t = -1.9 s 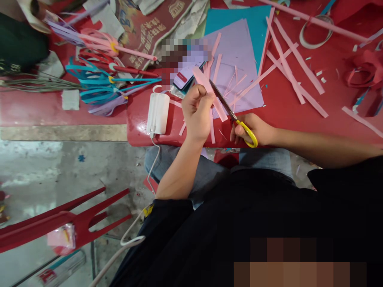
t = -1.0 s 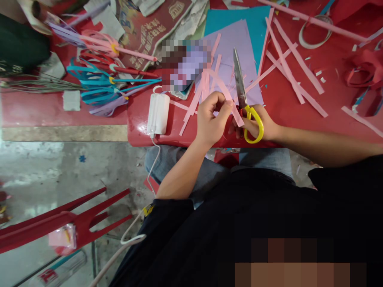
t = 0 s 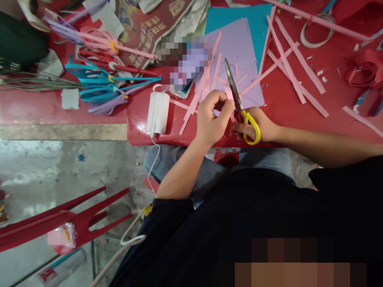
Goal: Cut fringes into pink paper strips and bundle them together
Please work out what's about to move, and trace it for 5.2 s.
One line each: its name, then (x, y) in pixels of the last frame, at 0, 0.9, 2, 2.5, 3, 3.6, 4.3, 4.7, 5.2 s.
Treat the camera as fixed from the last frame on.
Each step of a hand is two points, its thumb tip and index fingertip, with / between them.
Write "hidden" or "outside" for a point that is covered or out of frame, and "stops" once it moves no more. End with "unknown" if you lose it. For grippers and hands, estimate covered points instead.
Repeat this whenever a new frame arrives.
yellow and red handled scissors: (241, 112) (238, 122) (239, 118) (238, 120) (239, 115) (247, 103) (242, 115) (241, 115) (250, 99)
pink paper strip: (230, 96) (231, 98) (217, 93) (216, 90) (228, 97) (222, 80) (225, 87) (223, 85) (220, 75)
left hand: (236, 98)/(226, 112) (238, 100)/(226, 113) (221, 94)/(214, 105) (221, 92)/(213, 104) (237, 100)/(224, 112) (239, 103)/(229, 114) (229, 96)/(221, 102) (225, 94)/(221, 101) (226, 95)/(220, 105)
right hand: (227, 129)/(235, 134) (226, 139)/(235, 139) (243, 130)/(233, 139) (240, 132)/(236, 140) (241, 128)/(238, 137) (229, 117)/(241, 121) (227, 132)/(244, 126) (228, 135)/(241, 131) (230, 119)/(241, 118)

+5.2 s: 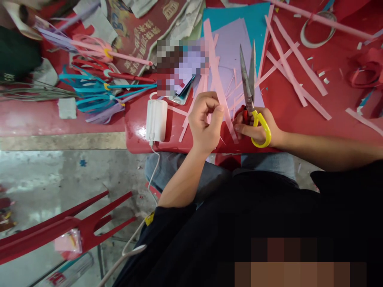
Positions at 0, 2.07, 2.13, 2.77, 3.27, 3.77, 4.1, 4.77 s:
yellow and red handled scissors: (250, 108) (286, 47) (280, 49) (255, 71) (257, 63) (260, 94) (263, 124) (267, 87)
pink paper strip: (218, 84) (208, 103) (208, 103) (208, 103) (208, 103) (208, 103) hidden hidden
pink paper strip: (266, 75) (266, 75) (266, 75) (256, 83) (265, 53) (289, 62) (249, 82) (230, 86)
pink paper strip: (285, 62) hidden hidden hidden hidden (311, 28) (312, 55) (312, 55)
right hand: (231, 130)/(242, 127) (281, 60)/(292, 59) (275, 64)/(284, 63) (259, 84)/(261, 79) (260, 75)/(265, 68) (255, 84)/(264, 84) (248, 105)/(262, 111) (237, 109)/(254, 102)

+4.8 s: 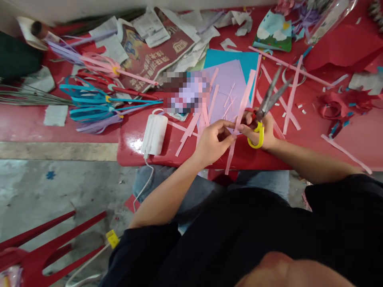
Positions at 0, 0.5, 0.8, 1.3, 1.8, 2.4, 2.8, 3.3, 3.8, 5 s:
yellow and red handled scissors: (260, 115) (258, 109) (263, 106) (263, 104) (264, 106) (268, 104) (265, 106) (250, 122) (237, 142) (237, 140)
pink paper strip: (239, 120) (237, 138) (222, 110) (219, 115) (238, 129) (236, 134) (237, 134) (225, 114) (217, 110) (223, 117)
left hand: (236, 137)/(235, 130) (240, 134)/(241, 142) (215, 122)/(217, 124) (214, 125)/(215, 129) (239, 135)/(245, 145) (238, 135)/(244, 142) (236, 131)/(241, 142) (229, 123)/(224, 131) (224, 124)/(224, 134) (231, 130)/(226, 140)
right hand: (236, 130)/(250, 125) (236, 129)/(248, 122) (243, 114)/(251, 117) (243, 114)/(252, 116) (240, 124)/(251, 119) (245, 122)/(252, 120) (240, 124)/(249, 120) (249, 126)/(243, 137) (235, 152)/(234, 152) (234, 148)/(235, 153)

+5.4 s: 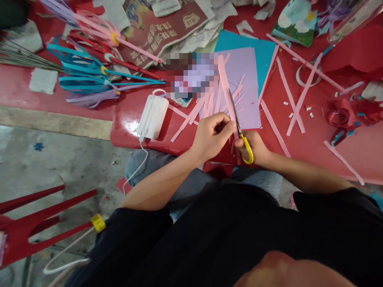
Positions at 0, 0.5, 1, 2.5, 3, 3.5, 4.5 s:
pink paper strip: (230, 109) (230, 112) (226, 116) (228, 119) (227, 120) (225, 119) (236, 126)
left hand: (235, 122)/(228, 133) (234, 121)/(228, 132) (229, 117)/(223, 128) (229, 117)/(225, 129) (227, 113)/(224, 126) (226, 110)/(223, 123) (240, 130)/(237, 140)
right hand: (235, 143)/(235, 147) (236, 138)/(235, 152) (242, 144)/(235, 158) (238, 149)/(239, 153) (238, 143)/(239, 150) (242, 150)/(236, 156) (242, 143)/(234, 154)

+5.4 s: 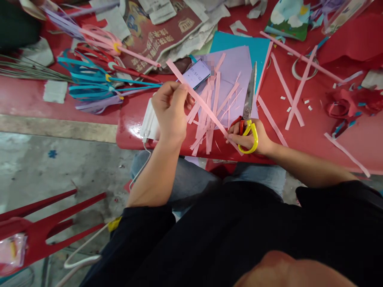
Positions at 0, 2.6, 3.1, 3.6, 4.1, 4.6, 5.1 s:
yellow and red handled scissors: (247, 120) hidden hidden (330, 89) (305, 87) (301, 87) (296, 112)
pink paper strip: (203, 106) (214, 114) stops
pink paper strip: (300, 88) (300, 88) (300, 88) (300, 88) (302, 76) (305, 62) (288, 86)

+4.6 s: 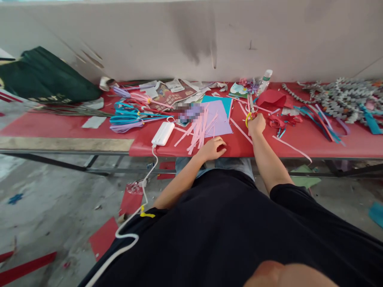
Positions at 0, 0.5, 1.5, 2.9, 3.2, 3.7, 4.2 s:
yellow and red handled scissors: (250, 113) (247, 121) (238, 150) (227, 169) (228, 168) (233, 166) (230, 168)
pink paper strip: (249, 104) (241, 112) (215, 138) (209, 147) (213, 148) (224, 156) (213, 156)
left hand: (226, 149)/(227, 146) (225, 147)/(226, 145) (222, 159)/(219, 163) (220, 163)/(218, 168) (220, 162)/(217, 166) (227, 163)/(224, 168) (213, 158)/(213, 161)

